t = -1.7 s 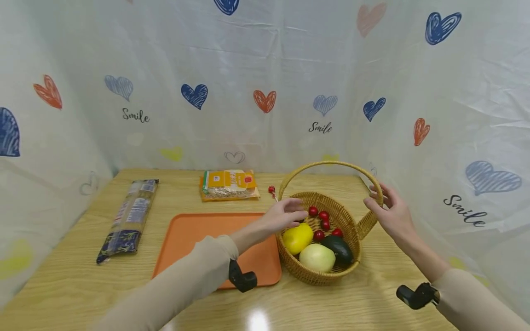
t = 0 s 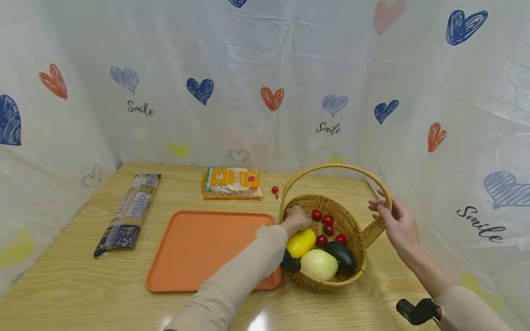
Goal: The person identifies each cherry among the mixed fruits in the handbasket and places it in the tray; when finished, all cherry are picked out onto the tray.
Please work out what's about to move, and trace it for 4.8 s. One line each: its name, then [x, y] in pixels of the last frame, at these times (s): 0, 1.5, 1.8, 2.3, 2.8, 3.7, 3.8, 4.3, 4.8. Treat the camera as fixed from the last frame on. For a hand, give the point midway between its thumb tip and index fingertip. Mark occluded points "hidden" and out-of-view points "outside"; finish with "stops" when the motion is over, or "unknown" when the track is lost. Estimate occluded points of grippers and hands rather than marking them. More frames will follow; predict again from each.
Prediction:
dark red cherry: hidden hidden hidden [309, 234] [279, 229] [255, 219] [254, 221] [253, 229] [253, 229]

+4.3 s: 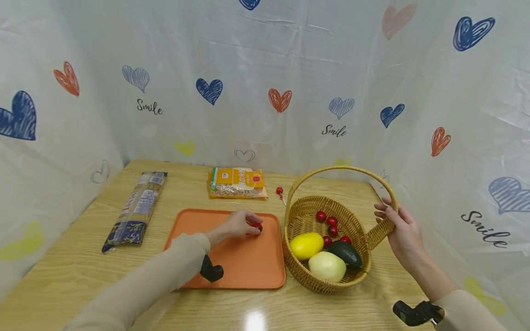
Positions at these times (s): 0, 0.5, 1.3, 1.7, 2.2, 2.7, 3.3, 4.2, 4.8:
left hand: [258, 228] [259, 229] [268, 218] [287, 223] [323, 219] [339, 216] [337, 225] [338, 231] [341, 232]

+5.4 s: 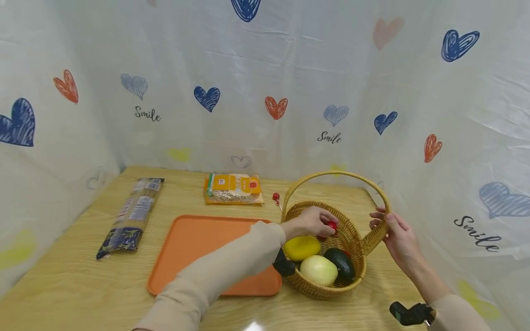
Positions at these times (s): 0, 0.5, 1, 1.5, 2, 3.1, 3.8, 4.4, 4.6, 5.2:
red cherry: [332, 226] [324, 229] [301, 224] [261, 206] [237, 199] [227, 225] stops
left hand: [336, 230] [327, 234] [304, 228] [263, 208] [238, 199] [228, 227] [242, 211] [281, 227] [297, 230] [333, 222]

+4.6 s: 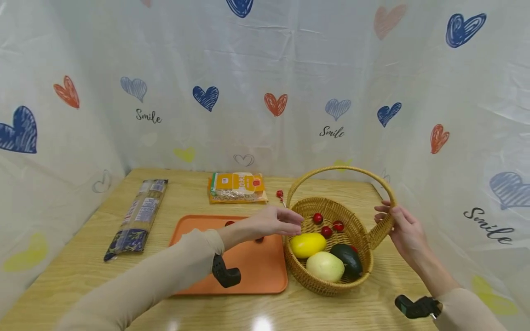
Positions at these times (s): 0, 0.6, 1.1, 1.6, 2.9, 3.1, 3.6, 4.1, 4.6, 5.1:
dark red cherry: [338, 226] [338, 226] [338, 226] [338, 226] [348, 223] [343, 218] [335, 226] [318, 225] [285, 212] [236, 196]
left hand: [300, 227] [337, 219] [337, 214] [339, 224] [348, 224] [344, 218] [335, 225] [318, 224] [282, 211] [234, 195]

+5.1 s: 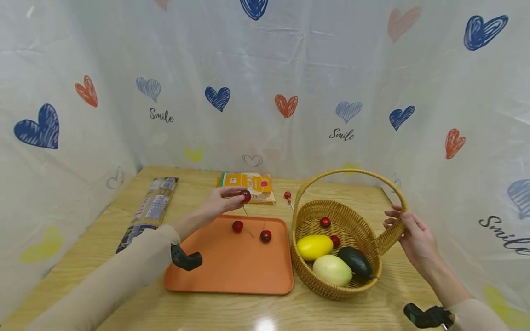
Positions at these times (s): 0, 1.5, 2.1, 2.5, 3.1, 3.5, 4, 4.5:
dark red cherry: [245, 196] [209, 223] stops
left hand: [242, 195] [206, 218] [220, 206] [255, 216] [315, 221] [341, 219] [351, 213] [345, 222]

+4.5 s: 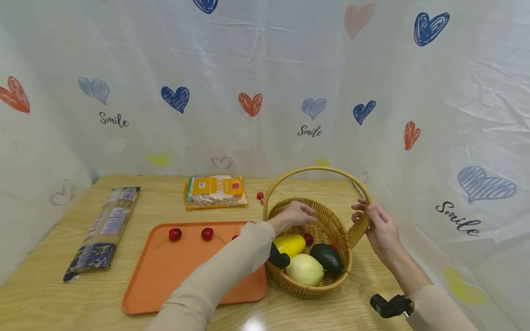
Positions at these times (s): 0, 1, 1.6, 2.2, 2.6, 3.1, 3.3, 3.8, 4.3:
red cherry: [307, 239] hidden [313, 225] [311, 225] [309, 236] [285, 244] [271, 248] [238, 252] [233, 260]
left hand: [316, 219] [314, 241] [318, 225] [318, 225] [314, 235] [292, 242] [276, 246] [243, 250] [236, 259]

